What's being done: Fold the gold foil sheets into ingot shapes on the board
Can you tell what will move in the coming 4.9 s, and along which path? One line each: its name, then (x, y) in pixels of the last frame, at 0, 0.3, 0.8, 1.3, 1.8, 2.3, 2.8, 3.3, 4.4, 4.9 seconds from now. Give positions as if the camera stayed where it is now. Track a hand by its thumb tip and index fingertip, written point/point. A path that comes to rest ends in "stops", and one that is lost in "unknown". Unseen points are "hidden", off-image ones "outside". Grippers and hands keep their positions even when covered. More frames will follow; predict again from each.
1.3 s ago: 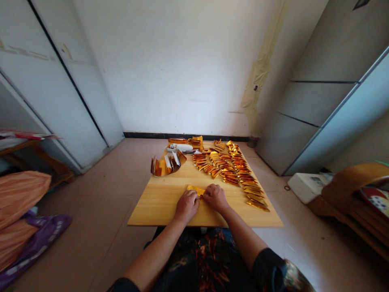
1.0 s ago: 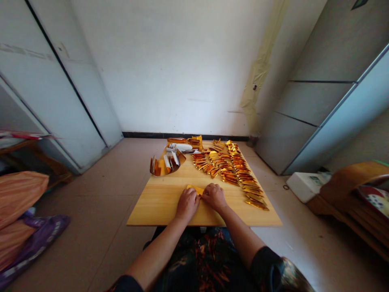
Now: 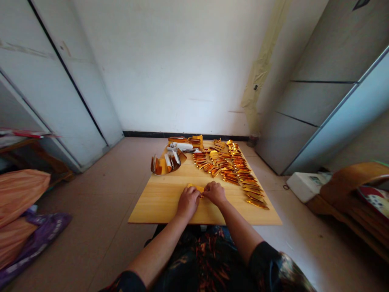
left hand: (198, 196)/(201, 197) (199, 198)/(201, 198) (194, 194)/(198, 196) (189, 199)/(197, 197) (193, 201)/(197, 197) (194, 197)/(196, 198) (193, 195)/(194, 198) (192, 194)/(193, 197) (193, 194)/(194, 192) (193, 195)/(196, 195)
right hand: (204, 193)/(205, 192) (207, 193)/(204, 192) (201, 201)/(197, 202) (198, 201)/(197, 201) (197, 198)/(198, 200) (198, 197)/(198, 198) (200, 193)/(200, 196) stops

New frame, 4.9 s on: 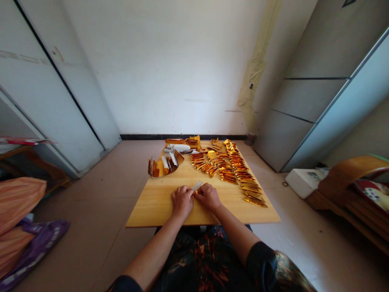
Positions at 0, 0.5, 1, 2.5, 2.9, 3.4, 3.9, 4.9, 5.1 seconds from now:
right hand: (199, 192)/(199, 194) (202, 196)/(200, 197) (199, 202)/(199, 204) (202, 191)/(202, 194) (203, 192)/(203, 193) (204, 191)/(203, 192) (201, 194)/(198, 190) (201, 201)/(196, 196) (200, 202)/(197, 198)

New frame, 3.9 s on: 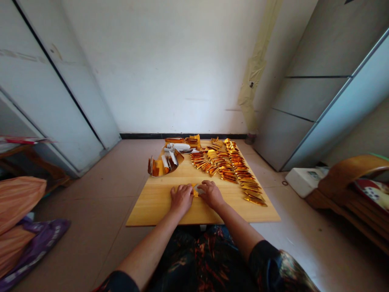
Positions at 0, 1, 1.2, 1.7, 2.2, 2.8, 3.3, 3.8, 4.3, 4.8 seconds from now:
left hand: (191, 194)/(193, 192) (189, 201)/(195, 199) (188, 201)/(195, 199) (189, 201)/(195, 199) (189, 202)/(194, 199) (186, 203)/(193, 199) (183, 204)/(192, 198) (189, 205)/(193, 201) (189, 202)/(192, 202) (191, 198)/(191, 202)
right hand: (201, 193)/(198, 189) (201, 200)/(196, 195) (200, 201)/(197, 197) (198, 200)/(197, 198) (198, 196)/(193, 193) (199, 196)/(192, 190) (197, 198)/(192, 195) (199, 198)/(193, 195) (196, 200)/(194, 197) (196, 200)/(195, 197)

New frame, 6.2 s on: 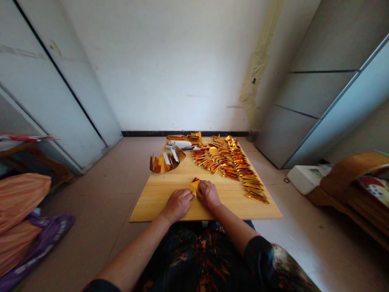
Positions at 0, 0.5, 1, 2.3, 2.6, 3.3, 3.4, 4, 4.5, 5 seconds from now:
gold foil sheet: (195, 187) (195, 186) (196, 186) (197, 189) (196, 189) (197, 190) (199, 190) stops
left hand: (188, 200)/(194, 198) (190, 198)/(193, 199) (192, 200)/(193, 203) (190, 204)/(196, 199) (190, 199)/(197, 199) (199, 200)/(202, 198) (202, 198)/(202, 194) (198, 197)/(202, 198) (191, 197)/(198, 195) (195, 194)/(198, 195)
right hand: (199, 189)/(199, 191) (199, 191)/(199, 190) (203, 192)/(203, 176) (202, 190)/(201, 190) (201, 195)/(200, 190) (203, 195)/(199, 187) (204, 195)/(199, 188) (205, 193)/(203, 191) (204, 199)/(205, 201) (205, 194)/(206, 194)

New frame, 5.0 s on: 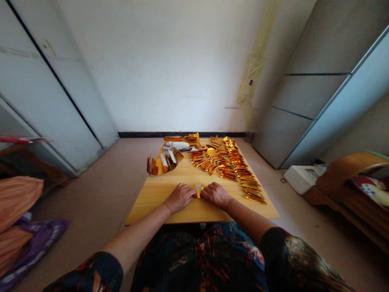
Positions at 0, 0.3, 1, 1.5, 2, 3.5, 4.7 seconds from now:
left hand: (192, 196)/(196, 196) (195, 195)/(196, 196) (193, 193)/(197, 193) (191, 190)/(198, 186) (191, 189)/(197, 184) (191, 188)/(196, 180) (191, 185)/(194, 178)
right hand: (203, 195)/(204, 196) (204, 193)/(205, 195) (205, 190)/(204, 191) (206, 188)/(205, 188) (206, 188)/(203, 187) (204, 185)/(204, 186) (204, 186)/(205, 185)

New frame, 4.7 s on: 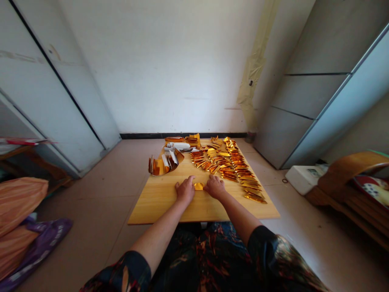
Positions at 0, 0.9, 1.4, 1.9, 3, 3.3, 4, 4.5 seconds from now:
left hand: (191, 186)/(194, 178) (193, 187)/(196, 187) (192, 186)/(196, 186) (190, 188)/(196, 186) (191, 187)/(197, 184) (189, 188)/(196, 184) (194, 189)/(197, 185) (196, 193)/(197, 185)

